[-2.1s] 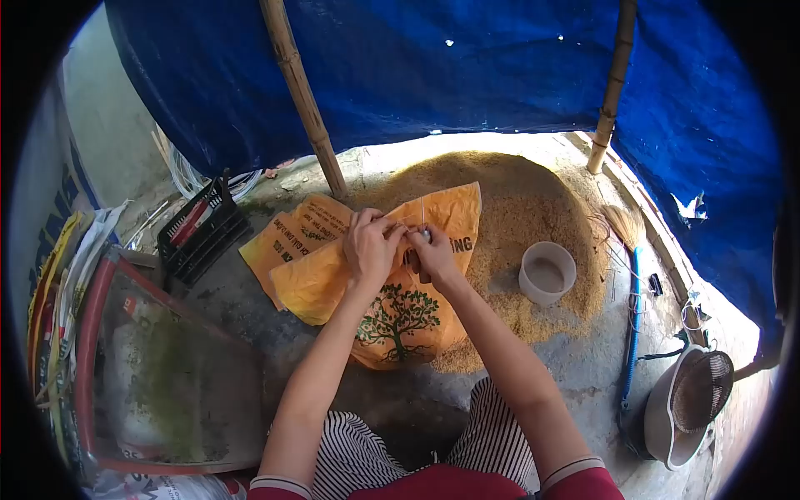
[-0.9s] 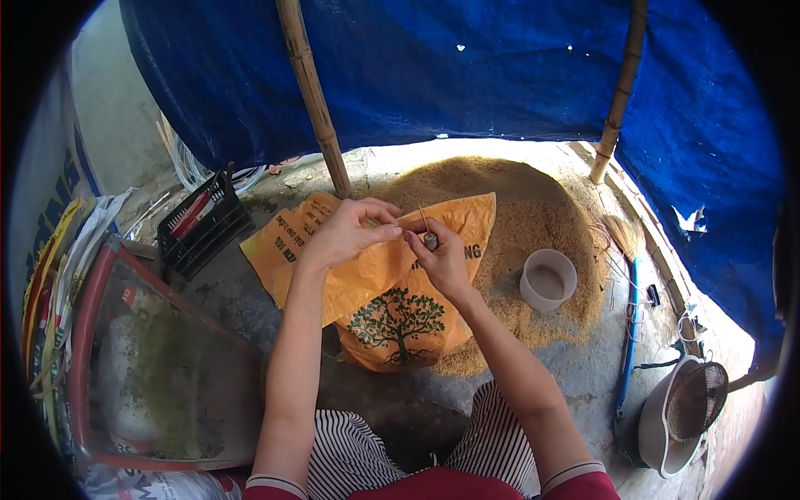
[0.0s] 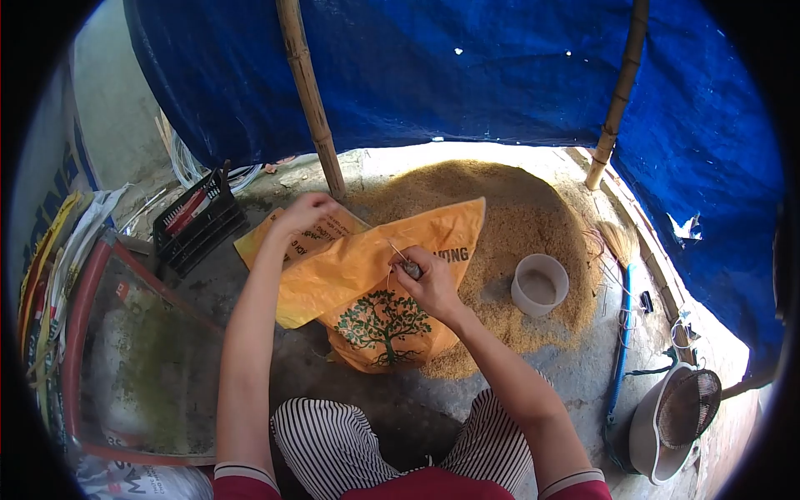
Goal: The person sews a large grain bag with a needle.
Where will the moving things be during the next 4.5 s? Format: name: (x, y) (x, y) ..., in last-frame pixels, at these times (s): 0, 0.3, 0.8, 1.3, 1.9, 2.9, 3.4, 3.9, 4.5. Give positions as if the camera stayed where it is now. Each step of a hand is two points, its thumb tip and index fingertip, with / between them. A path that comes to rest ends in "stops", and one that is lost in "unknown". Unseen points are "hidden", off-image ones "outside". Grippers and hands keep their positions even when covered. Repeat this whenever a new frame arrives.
sack needle with handle: (406, 264) (408, 259) (440, 239) (478, 223) (483, 220) (490, 221) (498, 221) (484, 221) (435, 226)
left hand: (335, 205)/(335, 210) (311, 191)/(318, 194) (369, 227)/(357, 215) (382, 245)/(363, 227) (360, 242)/(355, 232) (374, 240)/(367, 232) (377, 238)/(372, 233) (381, 235)/(377, 228) (336, 236)/(338, 221)
right hand: (398, 269)/(398, 260) (393, 262)/(393, 259) (424, 236)/(433, 207) (461, 216)/(463, 223) (462, 211)/(466, 217) (470, 208)/(471, 217) (478, 209)/(478, 212) (478, 204)/(488, 185) (427, 223)/(429, 218)

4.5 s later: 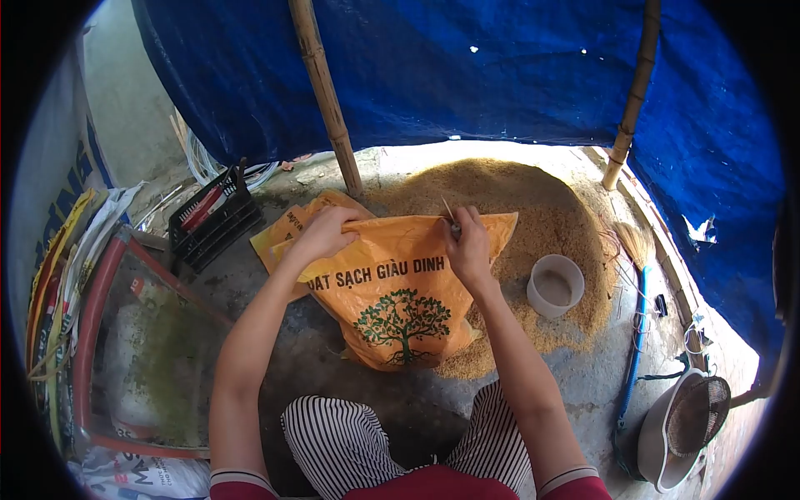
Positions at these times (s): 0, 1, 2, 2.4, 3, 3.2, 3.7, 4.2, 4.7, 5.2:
orange grain bag with tree print: (398, 287) (381, 286) (393, 292) (391, 286) (397, 282) stops
sack needle with handle: (454, 225) (401, 208) (428, 254) (398, 257) (408, 253) (404, 254) (406, 253) (399, 253) stops
left hand: (354, 234)/(356, 219) (339, 221)/(338, 215) (384, 242)/(382, 224) (378, 230)/(374, 218) (385, 224)/(384, 212) (386, 225)/(384, 216) (388, 220)/(388, 217) (384, 222)/(389, 218) (384, 226)/(391, 222) (391, 231)/(396, 224)
right hand: (446, 223)/(448, 218) (389, 219)/(392, 213) (411, 254)/(426, 260) (392, 257)/(385, 262) (408, 254)/(397, 258) (406, 253)/(393, 257) (414, 241)/(395, 243) (390, 252)/(394, 259) (389, 253)/(388, 269) (396, 237)/(381, 249)

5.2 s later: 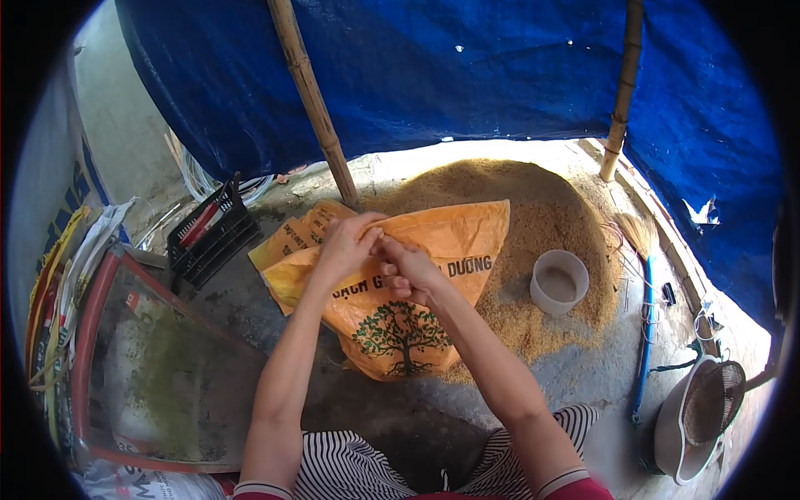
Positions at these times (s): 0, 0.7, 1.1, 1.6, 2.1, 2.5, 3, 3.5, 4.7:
sack needle with handle: (385, 250) (389, 263) (389, 270) (391, 272) stops
left hand: (379, 232)/(384, 225) (381, 241)/(383, 228) (391, 223)/(390, 229) (361, 217)/(359, 226) (383, 212)/(390, 259) (389, 211)/(394, 246) (368, 242)/(369, 240) (365, 233)/(363, 230) (376, 223)/(373, 217)
right hand: (384, 238)/(368, 251) (377, 265)/(376, 268) (378, 279)/(375, 278) (383, 284)/(382, 279) (388, 292)/(387, 289) (384, 291)/(382, 286) (383, 285)/(379, 282) (388, 265)/(379, 272) (396, 262)/(376, 277)

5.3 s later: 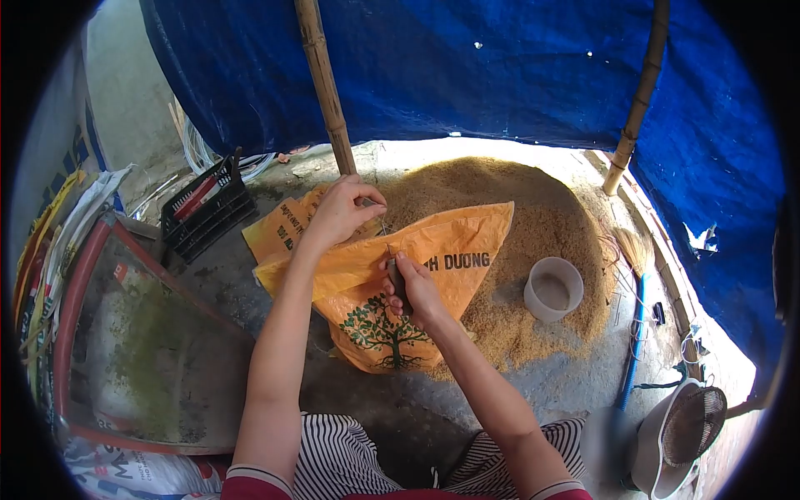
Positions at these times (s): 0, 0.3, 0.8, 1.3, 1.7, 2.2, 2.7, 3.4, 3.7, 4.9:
sack needle with handle: (394, 267) (395, 270) (395, 269) (399, 272) (398, 267) (392, 267) (393, 265) (394, 252) (390, 249) (386, 263)
thin sewing string: (381, 220) (384, 225) (384, 231) (386, 235) (367, 208) (381, 219) hidden hidden hidden (377, 236)
left hand: (382, 211)/(379, 205) (383, 216)/(380, 211) (383, 225)/(380, 221) (380, 240)/(378, 239) (349, 181)/(346, 195) (379, 214)/(363, 201) (382, 221)/(378, 219) (381, 232)/(373, 221) (376, 221)/(365, 215) (371, 207)/(361, 207)
right hand: (401, 252)/(382, 268) (402, 253)/(384, 271) (403, 256)/(386, 274) (404, 258)/(388, 276) (405, 252)/(388, 268) (397, 250)/(379, 264) (397, 245)/(381, 257) (400, 239)/(385, 241) (387, 249)/(379, 253) (385, 264)/(378, 273)

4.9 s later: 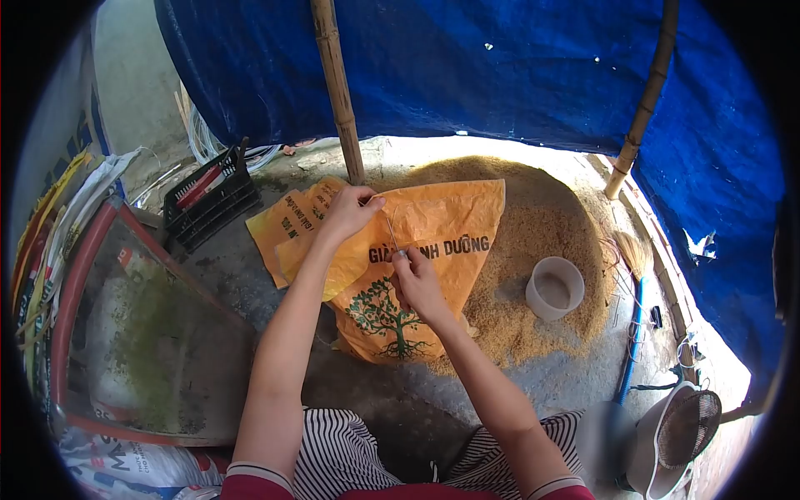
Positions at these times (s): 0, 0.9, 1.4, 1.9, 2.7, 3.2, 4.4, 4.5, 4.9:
sack needle with handle: (399, 254) (401, 224) (399, 223) (405, 222) (421, 224) (424, 224) (413, 213) (415, 211) (422, 209)
left hand: (385, 199)/(374, 198) (379, 207)/(376, 200) (380, 207)/(375, 202) (382, 208)/(377, 204) (390, 224)/(392, 215) (384, 217)/(385, 210) (386, 217)/(384, 212) (386, 217)/(382, 212) (389, 223)/(387, 217)
right hand: (397, 254)/(390, 263) (389, 228)/(399, 221) (388, 227)/(399, 217) (392, 222)/(397, 218) (403, 220)/(399, 224) (404, 219)/(406, 221) (395, 210)/(392, 219) (396, 211)/(393, 221) (400, 206)/(400, 215)

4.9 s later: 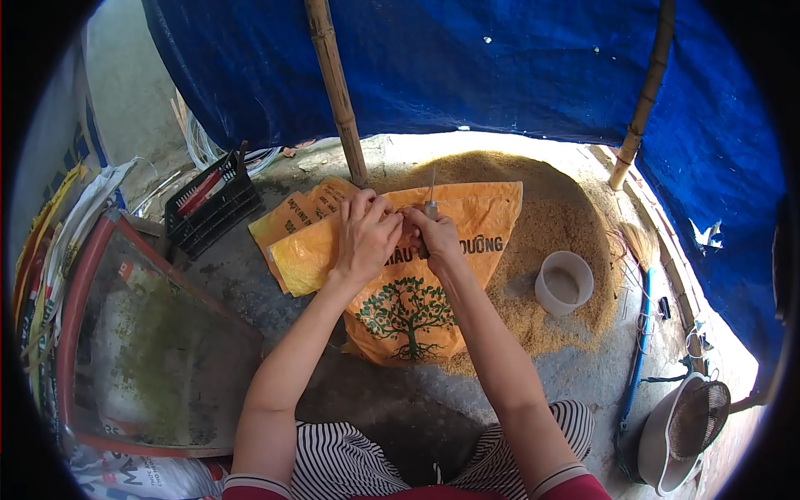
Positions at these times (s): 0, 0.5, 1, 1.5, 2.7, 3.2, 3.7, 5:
sack needle with handle: (431, 209) (431, 213) (429, 215) (422, 215) (447, 232) (425, 234) (415, 235) (532, 217)
thin sewing string: hidden hidden (400, 215) (392, 216) (412, 229) (392, 230) (384, 228) hidden
left hand: (398, 225)/(395, 219) (398, 216)/(391, 214) (393, 217)/(383, 212) (375, 216)/(366, 218) (383, 215)/(383, 217) (356, 185)/(356, 196) (356, 189)/(353, 195) (399, 220)/(388, 204)
right hand: (408, 207)/(408, 217) (410, 210)/(411, 220) (408, 210)/(404, 215) (407, 222)/(406, 211) (422, 235)/(418, 232) (405, 239)/(403, 236) (395, 239)/(393, 235) (513, 206)/(512, 213)

